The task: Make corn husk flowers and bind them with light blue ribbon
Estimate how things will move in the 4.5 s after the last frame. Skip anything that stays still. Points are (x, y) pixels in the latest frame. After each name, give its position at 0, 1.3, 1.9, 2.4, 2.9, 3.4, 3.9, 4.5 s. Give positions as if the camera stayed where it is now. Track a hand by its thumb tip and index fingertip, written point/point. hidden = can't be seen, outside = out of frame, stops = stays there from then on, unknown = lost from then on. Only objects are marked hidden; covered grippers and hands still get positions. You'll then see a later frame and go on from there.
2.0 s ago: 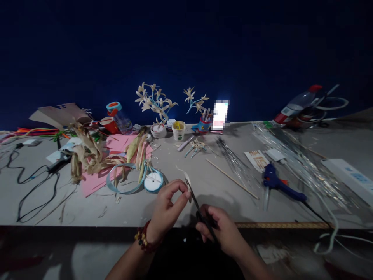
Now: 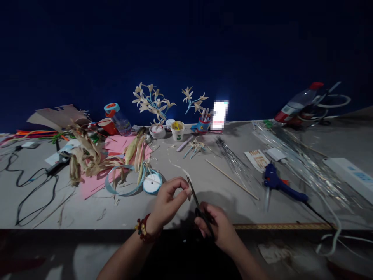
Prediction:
black-handled scissors: (197, 205) (216, 191) (196, 210) (195, 209) (196, 211) (201, 207) (198, 212) (198, 212)
small corn husk petal: (189, 191) (187, 196) (182, 192) (180, 190) (181, 189) (182, 190) (185, 197) (185, 196)
left hand: (190, 188)/(187, 197) (187, 199)/(186, 203) (184, 193)/(182, 200) (183, 192)/(181, 199) (185, 191)/(182, 198) (185, 192)/(182, 198) (188, 199)/(183, 206) (188, 200)/(183, 208)
right hand: (193, 216)/(203, 222) (193, 203)/(200, 196) (193, 235)/(200, 228) (191, 232)/(199, 227) (190, 231)/(204, 228) (192, 218)/(206, 220) (193, 229)/(207, 225) (191, 229)/(207, 226)

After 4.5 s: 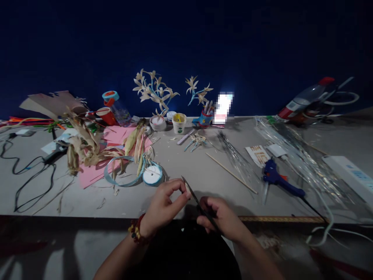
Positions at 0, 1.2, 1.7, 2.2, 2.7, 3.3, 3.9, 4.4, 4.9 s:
black-handled scissors: (199, 204) (217, 184) (220, 188) (199, 205) (199, 206) (199, 206) (211, 187) (205, 185) (198, 176)
small corn husk petal: (186, 188) (194, 197) (190, 189) (188, 187) (187, 189) (188, 190) (188, 189) (193, 195) (193, 207)
left hand: (190, 192)/(185, 200) (189, 193)/(188, 198) (192, 192)/(190, 197) (188, 190)/(187, 196) (188, 191)/(185, 199) (189, 192)/(186, 200) (191, 190)/(188, 195) (196, 194)/(192, 201) (195, 202)/(197, 210)
right hand: (192, 219)/(207, 217) (200, 198)/(205, 189) (197, 197)/(203, 192) (194, 222)/(203, 216) (193, 222)/(205, 217) (192, 223)/(205, 218) (213, 194)/(218, 189) (207, 191)/(205, 186) (200, 201)/(201, 202)

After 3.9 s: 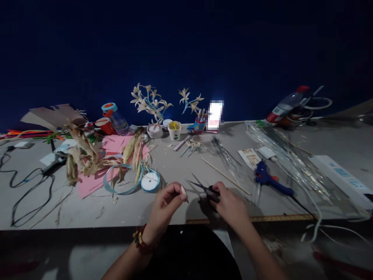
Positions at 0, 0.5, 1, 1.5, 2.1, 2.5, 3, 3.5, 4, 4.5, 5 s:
black-handled scissors: (207, 191) (199, 189) (192, 180) stops
small corn husk petal: (184, 192) (188, 197) (187, 208) (188, 189) (187, 186) (183, 187) (188, 185) (193, 182) (196, 183) (201, 184) (199, 184)
left hand: (186, 193)/(184, 198) (189, 197)/(187, 203) (189, 204)/(192, 211) (184, 188)/(184, 192) (185, 186)/(186, 189) (178, 186)/(180, 188) (184, 189)/(188, 185) (176, 183)/(179, 182) (178, 181)/(181, 180) stops
right hand: (209, 197)/(213, 192) (202, 194)/(200, 189) (193, 202)/(194, 204) (189, 189)/(188, 190) (191, 186)/(189, 189) (191, 188)/(190, 191) (193, 184)/(192, 188) (197, 184)/(196, 188) (200, 184)/(199, 187) (205, 183)/(205, 185) (204, 185)/(204, 188)

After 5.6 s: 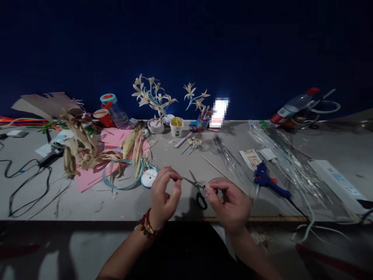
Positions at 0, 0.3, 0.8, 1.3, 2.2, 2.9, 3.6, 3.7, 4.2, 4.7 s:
small corn husk petal: (202, 187) (195, 186) (200, 184) (197, 184) (192, 185) (201, 185) (198, 184) (193, 187) (195, 184) (194, 194)
left hand: (181, 182)/(185, 184) (192, 187)/(195, 190) (190, 189)/(193, 194) (187, 188)/(190, 194) (188, 186)/(188, 193) (185, 185)/(185, 191) (187, 186)/(188, 192) (188, 186)/(189, 193) (187, 185)/(193, 187) (187, 189)/(188, 194)
right hand: (208, 187)/(208, 190) (201, 188)/(200, 189) (208, 182)/(204, 184) (206, 181)/(203, 184) (196, 185)/(194, 188) (205, 182)/(203, 184) (202, 183)/(200, 181) (198, 185)/(196, 185) (202, 184)/(197, 189) (195, 195)/(197, 198)

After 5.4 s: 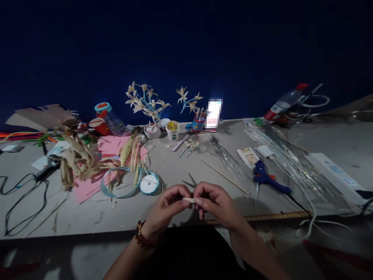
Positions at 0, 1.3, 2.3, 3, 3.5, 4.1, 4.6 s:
small corn husk petal: (191, 201) (190, 205) (197, 201) (195, 201) (193, 201) (180, 154) (174, 143)
left hand: (189, 200)/(188, 202) (185, 204)/(184, 206) (182, 201)/(181, 205) (183, 199)/(183, 203) (188, 197)/(185, 201) (177, 191)/(177, 200) (179, 191)/(181, 198)
right hand: (192, 199)/(196, 203) (191, 201)/(194, 202) (198, 196)/(201, 200) (197, 197)/(200, 201) (194, 198)/(197, 201) (182, 155)/(181, 156) (177, 143)/(179, 143)

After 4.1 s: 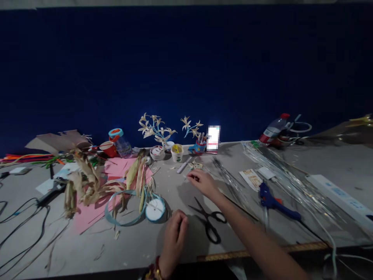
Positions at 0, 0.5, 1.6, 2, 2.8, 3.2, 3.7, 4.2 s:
small corn husk petal: (186, 177) (179, 166) (173, 167) stops
thin corn husk strip: hidden hidden hidden hidden (185, 201) (175, 206) (177, 217) (180, 203)
left hand: (186, 217)/(186, 227) (188, 217)/(189, 226) (153, 208)/(158, 204) (153, 208)/(157, 204) (154, 210)/(157, 206) (174, 209)/(175, 207) (176, 210)/(174, 216) (166, 213)/(169, 216)
right hand: (188, 178)/(187, 179) (182, 166)/(184, 166) (211, 212)/(207, 212) (178, 218)/(178, 210) (187, 202)/(188, 207) (182, 208)/(185, 216) (179, 221)/(182, 224) (183, 209)/(185, 217)

